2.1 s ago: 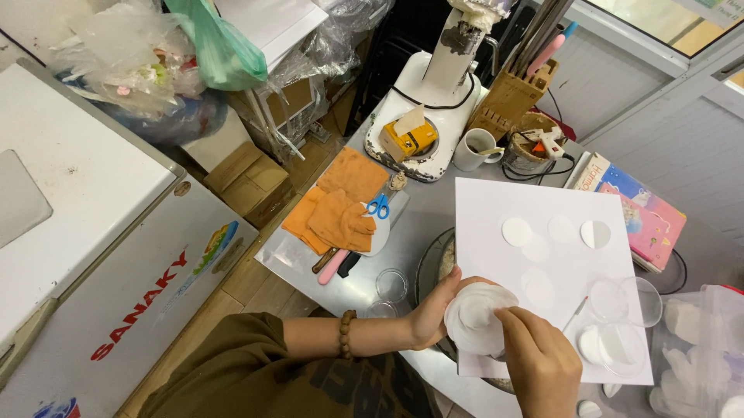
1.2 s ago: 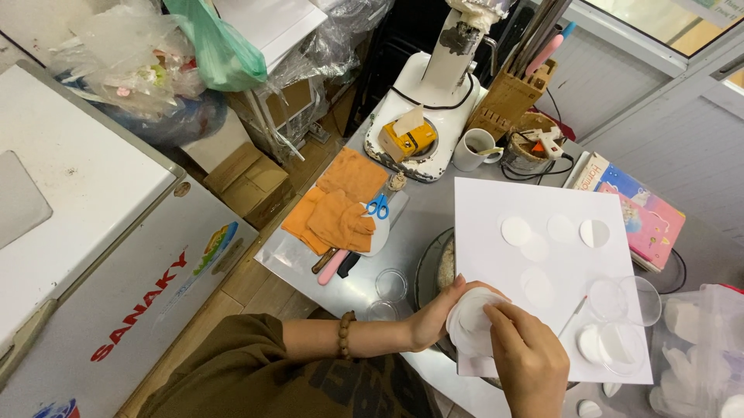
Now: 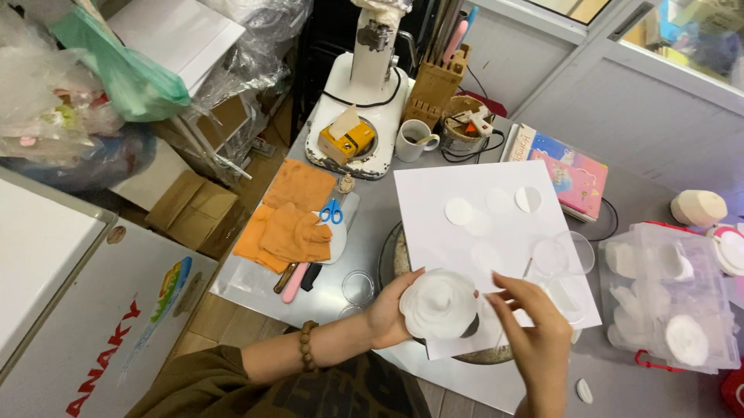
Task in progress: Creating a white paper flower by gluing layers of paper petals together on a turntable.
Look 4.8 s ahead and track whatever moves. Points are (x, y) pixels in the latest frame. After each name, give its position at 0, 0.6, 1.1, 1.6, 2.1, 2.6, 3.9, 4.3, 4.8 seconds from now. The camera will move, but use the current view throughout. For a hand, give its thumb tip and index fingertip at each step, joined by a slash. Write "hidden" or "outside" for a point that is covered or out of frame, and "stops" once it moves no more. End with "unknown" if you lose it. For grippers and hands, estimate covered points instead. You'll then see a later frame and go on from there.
round white paper petal: hidden hidden (519, 308) (457, 294) (450, 284) (442, 282) hidden hidden hidden
left hand: (420, 267)/(461, 278) (411, 257)/(456, 272) (412, 257)/(453, 271) (409, 257)/(451, 271) (411, 261)/(449, 269) (418, 264)/(453, 274) (411, 259)/(446, 270) stops
right hand: (501, 294)/(507, 275) (562, 298)/(572, 301) (520, 317)/(522, 300) (461, 301)/(467, 294) (453, 295)/(458, 288) (447, 294)/(451, 285) (453, 296)/(459, 289) (451, 295)/(464, 288) (458, 298)/(458, 288)

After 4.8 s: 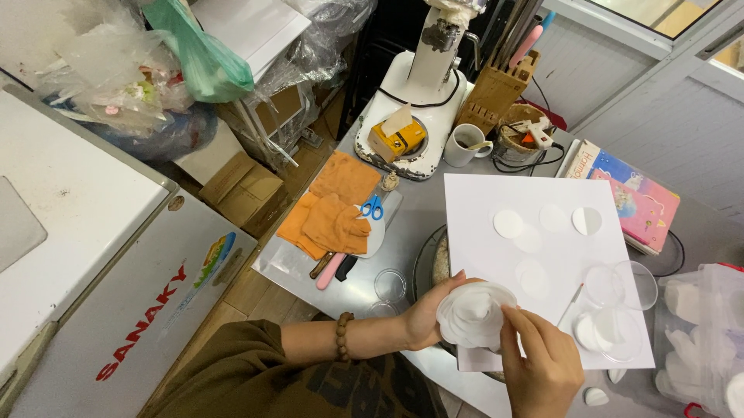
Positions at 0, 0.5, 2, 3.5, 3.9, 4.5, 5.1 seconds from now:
white paper flower: (474, 313) (471, 316) (480, 305) (470, 315) (468, 314) (471, 312) (458, 299)
round white paper petal: hidden hidden hidden (620, 333) (637, 336) (580, 339) hidden
left hand: (460, 270)/(496, 288) (461, 273)/(497, 291) (464, 260)/(513, 282) (458, 273)/(491, 292) (455, 270)/(488, 288) (458, 271)/(491, 290) (444, 260)/(476, 272)
right hand: (506, 318)/(508, 307) (505, 315)/(500, 299) (511, 335)/(528, 316) (627, 351)/(632, 347) (618, 355)/(655, 346) (560, 342)/(595, 340) (532, 300)/(542, 292)

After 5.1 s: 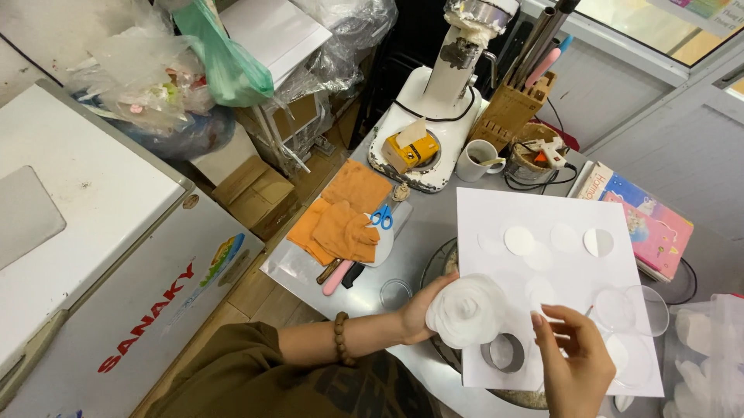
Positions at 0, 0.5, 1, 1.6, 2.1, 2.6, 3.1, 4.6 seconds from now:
white paper flower: (465, 311) (436, 293) (458, 302) (465, 309) (464, 310) (468, 308) (475, 304) (481, 353)
thin white paintbrush: (587, 312) (587, 312) (587, 312) (587, 312) (587, 312) (587, 312) (587, 312) (597, 380)
round white paper petal: (491, 242) (487, 238) (482, 299) (485, 293) (480, 295) hidden hidden hidden
left hand: (453, 271)/(484, 285) (417, 257)/(451, 268) (441, 266)/(476, 274) (455, 276)/(486, 289) (458, 280)/(488, 293) (451, 267)/(488, 283) (455, 269)/(500, 276) (475, 286)/(513, 328)
right hand: (540, 316)/(550, 308) (497, 253)/(491, 239) (501, 305)/(505, 292) (492, 309)/(494, 302) (487, 307)/(488, 299) (490, 314)/(497, 302) (520, 353)/(526, 341) (583, 381)/(595, 372)

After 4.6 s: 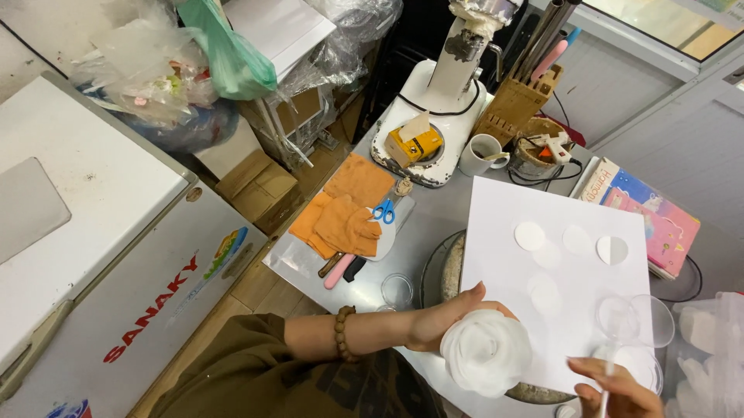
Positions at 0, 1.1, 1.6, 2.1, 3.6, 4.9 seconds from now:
white paper flower: (485, 351) (474, 356) (469, 359) (469, 360) (473, 312) (489, 324)
thin white paintbrush: (607, 381) (500, 346) (486, 346) (485, 348) (716, 312) (525, 376)
left hand: (480, 282)/(518, 326) (481, 287)/(516, 336) (479, 288)/(504, 341) (476, 286)/(503, 343) (487, 260)/(537, 304) (472, 272)/(519, 306)
right hand: (589, 380)/(601, 371) (495, 348)/(499, 351) (484, 354)/(486, 354) (485, 356)/(489, 356) (680, 308)/(678, 305) (525, 366)/(522, 360)

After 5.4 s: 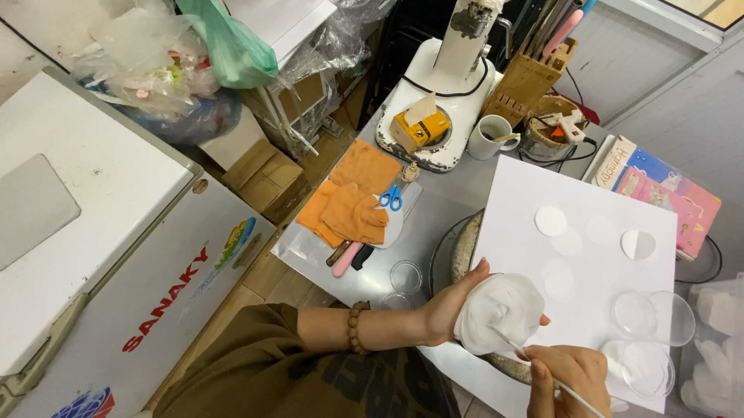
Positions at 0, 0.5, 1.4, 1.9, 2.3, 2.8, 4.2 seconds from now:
white paper flower: (500, 313) (496, 312) (493, 311) (493, 312) (498, 309) (493, 309) (481, 291)
thin white paintbrush: (544, 370) outside (508, 369) (523, 372) (527, 345) (531, 334) (537, 351)
left hand: (482, 262)/(525, 291) (506, 266)/(558, 306) (474, 254)/(523, 288) (479, 255)/(530, 289) (478, 259)/(519, 293) (479, 259)/(515, 291) (475, 256)/(520, 274)
right hand: (538, 352)/(530, 352) (725, 362)/(725, 364) (510, 371)/(514, 362) (525, 379)/(527, 371) (472, 337)/(493, 336) (484, 332)/(500, 339) (502, 332)/(522, 346)

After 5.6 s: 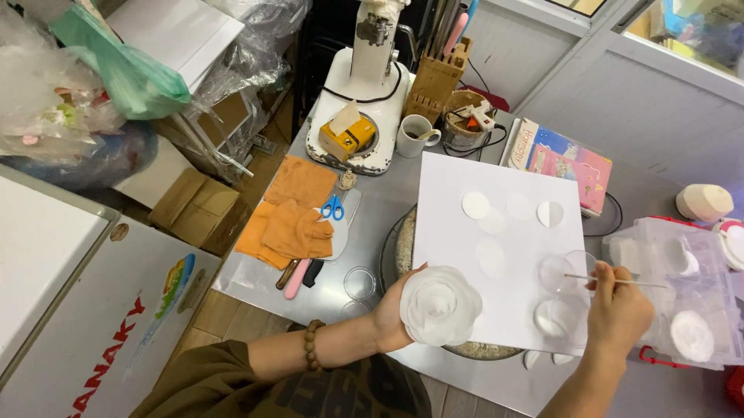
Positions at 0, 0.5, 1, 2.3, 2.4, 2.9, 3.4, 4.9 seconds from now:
white paper flower: (439, 305) (458, 316) (453, 318) (434, 302) (435, 302) (442, 303) (444, 305) (433, 307)
thin white paintbrush: (615, 281) (519, 338) (519, 337) (593, 319) (595, 315) (619, 343) (524, 317) (465, 311)
round white paper petal: hidden hidden hidden hidden hidden (570, 322) (476, 304) (445, 289)
left hand: (420, 266)/(457, 279) (437, 270)/(473, 289) (435, 271)/(472, 290) (409, 263)/(447, 274) (410, 263)/(448, 275) (419, 262)/(456, 277) (424, 262)/(460, 279) (423, 268)/(454, 290)
right hand: (608, 267)/(599, 279) (537, 334)/(516, 327) (510, 305)/(497, 317) (569, 321)/(580, 320) (571, 320)/(582, 318) (581, 330)/(582, 325) (490, 315)/(495, 307) (450, 307)/(451, 297)

